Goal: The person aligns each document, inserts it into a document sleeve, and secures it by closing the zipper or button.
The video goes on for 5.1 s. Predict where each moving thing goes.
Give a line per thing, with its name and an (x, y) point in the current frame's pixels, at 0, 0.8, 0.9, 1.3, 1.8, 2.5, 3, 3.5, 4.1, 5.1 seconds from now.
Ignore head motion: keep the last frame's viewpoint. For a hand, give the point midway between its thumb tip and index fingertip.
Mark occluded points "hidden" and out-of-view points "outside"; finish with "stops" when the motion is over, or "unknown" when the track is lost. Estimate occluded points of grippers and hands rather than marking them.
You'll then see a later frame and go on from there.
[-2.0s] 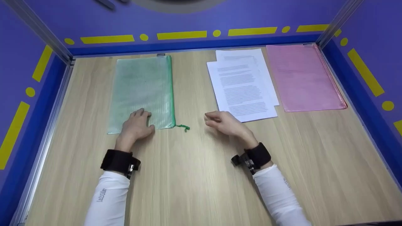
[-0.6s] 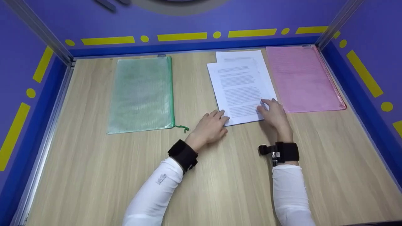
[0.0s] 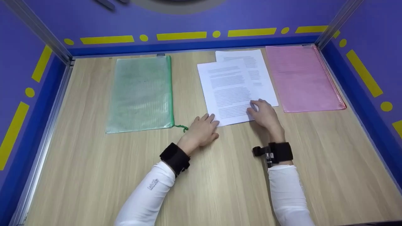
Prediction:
white printed document: (228, 92) (214, 95) (213, 95) (212, 96) (212, 97) (212, 97) (213, 96) (213, 95) (212, 90) (208, 83)
left hand: (220, 130) (203, 128) (202, 126) (202, 121) (203, 122) (202, 123) (202, 123) (202, 123) (201, 116) (187, 101)
right hand: (252, 107) (238, 110) (238, 109) (240, 106) (245, 104) (248, 105) (246, 105) (232, 105) (232, 105) (229, 101)

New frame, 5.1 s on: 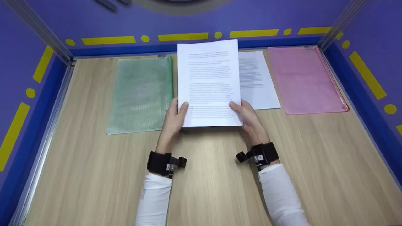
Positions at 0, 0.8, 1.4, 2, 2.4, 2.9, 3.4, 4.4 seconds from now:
white printed document: (209, 84) (210, 88) (214, 87) (220, 85) stops
left hand: (188, 102) (187, 105) (189, 111) (180, 108) (175, 106) (175, 111) (175, 116) (172, 116)
right hand: (231, 102) (231, 98) (236, 100) (242, 99) stops

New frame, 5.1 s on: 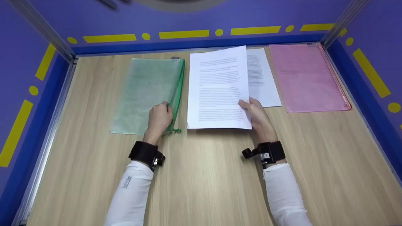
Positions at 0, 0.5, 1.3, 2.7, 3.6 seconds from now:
green mesh zipper sleeve: hidden (151, 94) (156, 93) (158, 93) (160, 94)
white printed document: hidden (222, 88) (221, 91) (213, 87) (211, 88)

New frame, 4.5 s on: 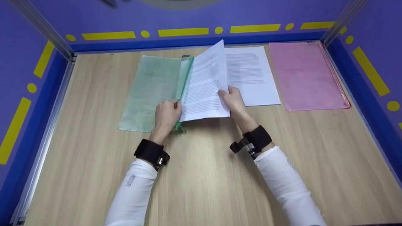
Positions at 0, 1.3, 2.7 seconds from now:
white printed document: hidden (195, 91) (176, 91)

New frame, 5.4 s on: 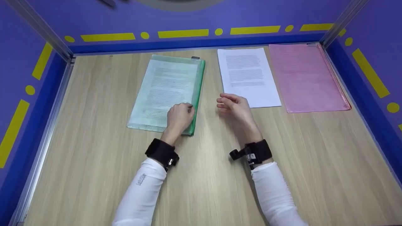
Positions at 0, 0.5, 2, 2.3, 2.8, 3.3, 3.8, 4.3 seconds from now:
left hand: (196, 109) (195, 119) (190, 124) (191, 115) (191, 108) (192, 107) (193, 107) (194, 109)
right hand: (223, 100) (226, 99) (225, 100) (222, 101) (205, 110) (197, 113) (193, 116) (201, 109)

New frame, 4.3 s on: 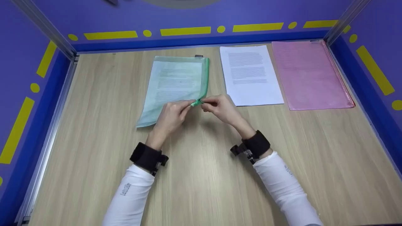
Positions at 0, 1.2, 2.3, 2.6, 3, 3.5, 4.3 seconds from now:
green mesh zipper sleeve: (177, 87) (187, 87) (195, 85) (194, 84) (192, 84) (193, 82) (202, 87)
white printed document: (175, 87) (186, 88) (193, 85) (193, 84) (190, 84) (192, 82) (200, 87)
left hand: (197, 106) (195, 107) (173, 105) (167, 104) (158, 104) (161, 100) (188, 109)
right hand: (203, 107) (222, 97) (240, 92) (246, 91) (255, 90) (252, 86) (230, 98)

